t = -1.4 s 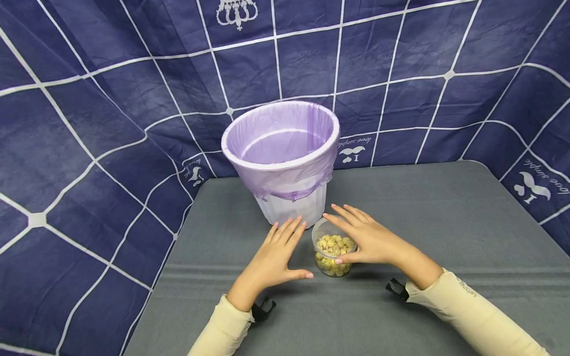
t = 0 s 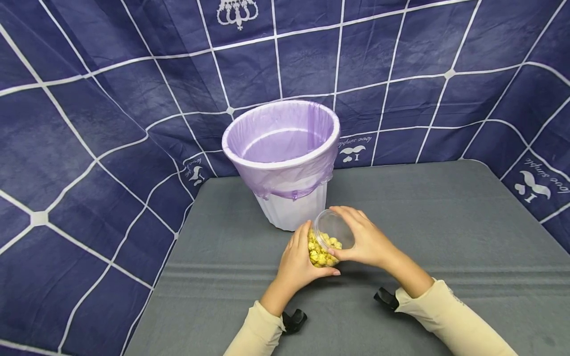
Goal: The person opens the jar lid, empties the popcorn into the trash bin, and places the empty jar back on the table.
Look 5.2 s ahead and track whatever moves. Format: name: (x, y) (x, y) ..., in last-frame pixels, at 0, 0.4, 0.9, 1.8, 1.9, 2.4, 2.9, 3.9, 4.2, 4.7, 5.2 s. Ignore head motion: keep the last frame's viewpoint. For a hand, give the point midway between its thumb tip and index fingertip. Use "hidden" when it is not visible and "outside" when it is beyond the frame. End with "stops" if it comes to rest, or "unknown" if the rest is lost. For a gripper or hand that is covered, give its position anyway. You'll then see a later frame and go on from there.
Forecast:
round clear plastic lid: (334, 230) (336, 237) (337, 245) (335, 239) (334, 241) (336, 241) (335, 245) (339, 243) (361, 234) (383, 248) (384, 252)
left hand: (322, 249) (320, 248) (319, 253) (318, 250) (318, 252) (318, 251) (317, 254) (315, 252) (312, 251) stops
right hand: (328, 232) (328, 240) (329, 250) (326, 237) (324, 241) (329, 236) (324, 250) (331, 248) (354, 237) (377, 249) (375, 253)

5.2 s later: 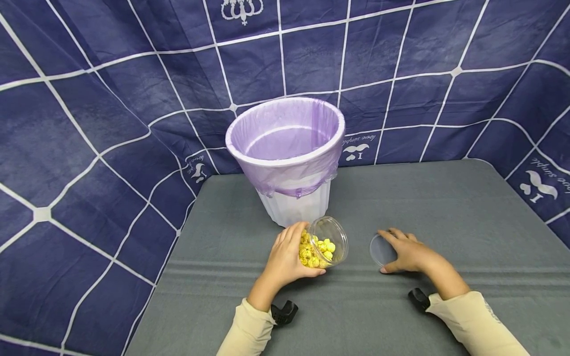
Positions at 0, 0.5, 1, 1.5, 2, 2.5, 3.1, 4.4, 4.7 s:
clear plastic jar: (322, 245) (321, 245) (321, 246) (322, 246) (321, 245) (301, 234) (239, 205) (230, 108) (228, 106)
left hand: (314, 251) (313, 250) (313, 252) (314, 252) (312, 251) (293, 240) (232, 209) (226, 110) (229, 107)
right hand: (379, 253) (370, 201) (359, 148) (342, 120) (335, 123) stops

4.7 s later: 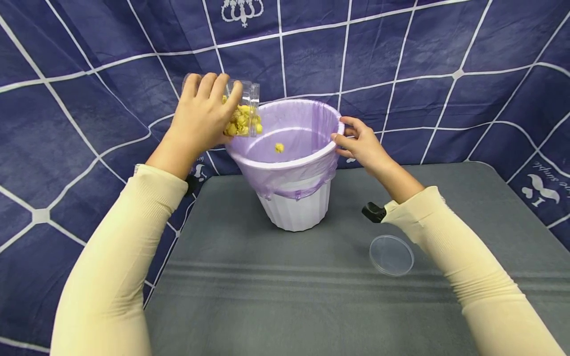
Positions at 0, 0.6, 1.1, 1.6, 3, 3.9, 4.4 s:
clear plastic jar: (227, 109) (234, 99) (236, 100) (241, 106) (276, 139) (318, 202) (322, 222)
left hand: (228, 109) (254, 107) (256, 106) (246, 108) (267, 142) (309, 205) (313, 223)

